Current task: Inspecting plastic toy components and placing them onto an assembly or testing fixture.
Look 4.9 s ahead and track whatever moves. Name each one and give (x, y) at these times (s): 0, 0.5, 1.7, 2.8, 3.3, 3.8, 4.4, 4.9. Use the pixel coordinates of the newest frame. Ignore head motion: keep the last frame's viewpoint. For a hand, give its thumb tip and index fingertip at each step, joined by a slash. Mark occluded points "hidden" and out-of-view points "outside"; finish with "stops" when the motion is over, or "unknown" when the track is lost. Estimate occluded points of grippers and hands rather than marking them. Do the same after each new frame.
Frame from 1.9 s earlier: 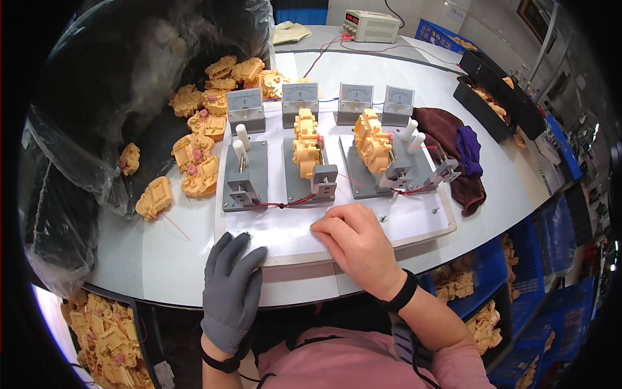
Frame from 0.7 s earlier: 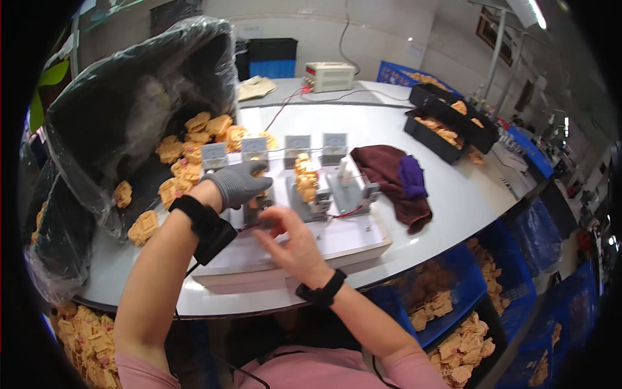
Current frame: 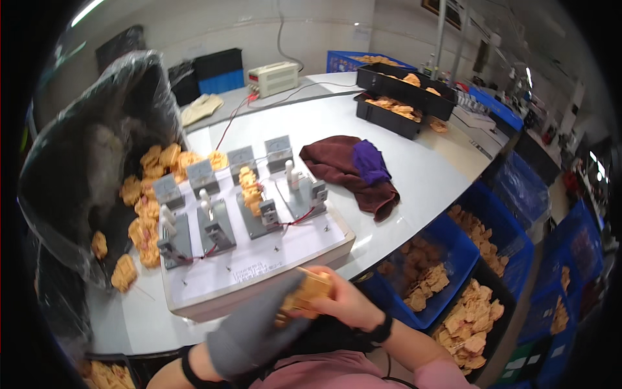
left hand: (306, 324)/(300, 273) (196, 318)/(183, 291) unknown
right hand: (312, 301)/(304, 271) (444, 265)/(450, 259) (299, 250)/(297, 243) (284, 254)/(285, 247) stops

